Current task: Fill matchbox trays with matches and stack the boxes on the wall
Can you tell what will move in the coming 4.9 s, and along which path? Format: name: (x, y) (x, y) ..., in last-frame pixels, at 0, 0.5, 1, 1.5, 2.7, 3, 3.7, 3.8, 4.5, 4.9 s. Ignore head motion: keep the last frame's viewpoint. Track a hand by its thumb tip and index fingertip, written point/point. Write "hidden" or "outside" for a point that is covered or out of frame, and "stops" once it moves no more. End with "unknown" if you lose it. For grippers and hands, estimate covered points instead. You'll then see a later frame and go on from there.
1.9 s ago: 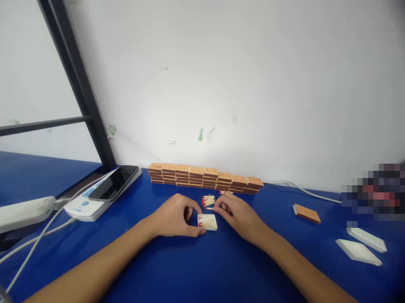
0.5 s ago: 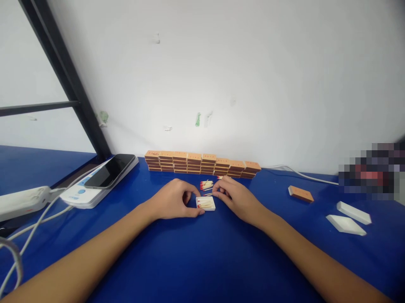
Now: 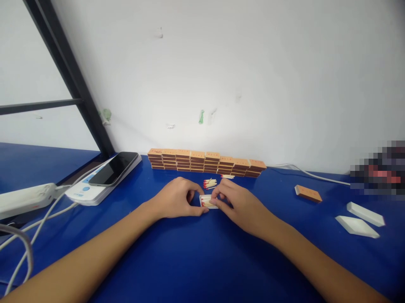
right hand: (215, 195)/(215, 199) (218, 190)/(214, 189) (220, 189)/(220, 192) (219, 188)/(213, 184) (218, 187)/(217, 191) (218, 190)/(218, 194) (217, 188)/(209, 185) (217, 189)/(209, 187) (216, 190)/(213, 189) (216, 190)/(218, 193)

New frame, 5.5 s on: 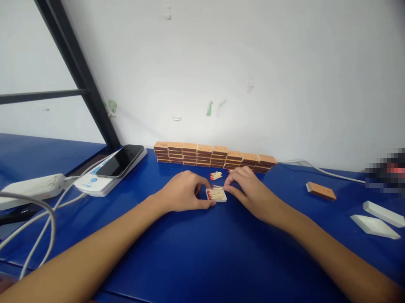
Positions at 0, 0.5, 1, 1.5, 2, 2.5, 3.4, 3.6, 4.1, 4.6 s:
right hand: (224, 186)/(227, 189) (222, 189)/(225, 193) (224, 180)/(225, 181) (223, 179)/(221, 179) (220, 187)/(222, 190) (224, 180)/(217, 178) (224, 185)/(226, 187) (224, 183)/(225, 186) (224, 179)/(216, 176) (224, 181)/(224, 184)

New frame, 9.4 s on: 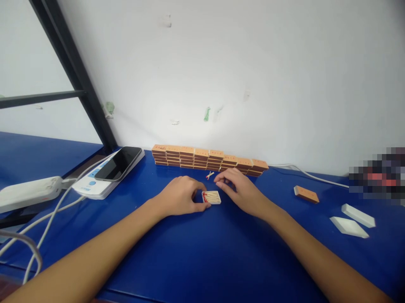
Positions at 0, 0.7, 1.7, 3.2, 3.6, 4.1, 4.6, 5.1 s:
red-tipped matchstick: hidden hidden (221, 186) (226, 181) (226, 181) (227, 181) (217, 191) (215, 193)
right hand: (218, 184)/(216, 187) (220, 185)/(222, 185) (226, 188)/(227, 191) (234, 180)/(233, 178) (234, 180)/(233, 179) (235, 180)/(236, 184) (226, 187)/(227, 193) (222, 191)/(224, 196)

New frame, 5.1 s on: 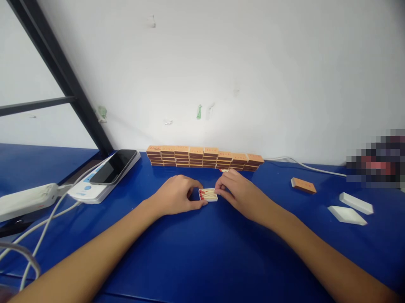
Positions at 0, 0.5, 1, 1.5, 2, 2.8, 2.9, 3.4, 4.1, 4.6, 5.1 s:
white matchbox tray with matches: (208, 195) (208, 195) (208, 196) (207, 197) (207, 196) (208, 196) (208, 196) (209, 196) (206, 183) (209, 184) (207, 180)
orange matchbox sleeve: (304, 185) (304, 185) (304, 185) (304, 185) (304, 185) (304, 185) (304, 185) (304, 185) (266, 177) (226, 184) (224, 180)
left hand: (206, 203)/(205, 194) (206, 203)/(205, 194) (206, 203)/(205, 195) (205, 204)/(205, 196) (207, 204)/(205, 195) (206, 204)/(204, 195) (206, 204)/(204, 195) (206, 204)/(205, 194) (205, 189)/(202, 181) (209, 191)/(206, 181) (207, 188)/(204, 177)
right hand: (217, 188)/(219, 193) (218, 189)/(219, 192) (215, 191)/(217, 196) (213, 193)/(204, 195) (213, 193)/(211, 198) (213, 191)/(207, 194) (214, 191)/(206, 194) (229, 181)/(228, 184) (269, 185)/(265, 177) (227, 192)/(224, 180) (225, 189)/(222, 176)

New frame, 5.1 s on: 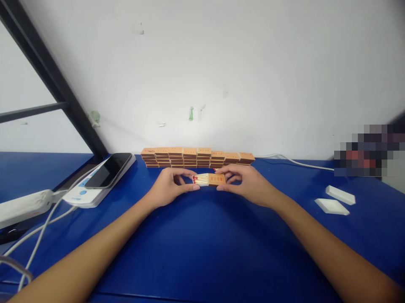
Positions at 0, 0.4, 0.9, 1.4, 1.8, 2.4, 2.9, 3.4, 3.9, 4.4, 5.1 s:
white matchbox tray with matches: (201, 179) (200, 184) (194, 197) (193, 205) hidden hidden hidden hidden hidden hidden hidden
orange matchbox sleeve: (216, 179) (212, 184) (203, 195) (202, 202) (215, 176) (205, 174) (201, 172) (213, 166) (217, 150) stops
empty white matchbox tray: (332, 206) (332, 206) (332, 206) (332, 206) (332, 206) (332, 206) (332, 206) (332, 206) (332, 206) (332, 206) (210, 198)
left hand: (200, 187)/(198, 177) (203, 193)/(201, 181) (203, 213)/(205, 187) (202, 223)/(207, 194) (207, 200)/(204, 184) (205, 187)/(200, 170) (202, 183)/(197, 170) (202, 184)/(197, 167) (196, 184)/(198, 173) (196, 187)/(199, 180) (210, 202)/(205, 185)
right hand: (218, 188)/(215, 175) (214, 192)/(211, 179) (207, 206)/(200, 190) (206, 213)/(198, 195) (213, 183)/(211, 168) (207, 179)/(207, 164) (206, 180)/(203, 162) (218, 171)/(215, 158) (224, 156)/(224, 144) unknown

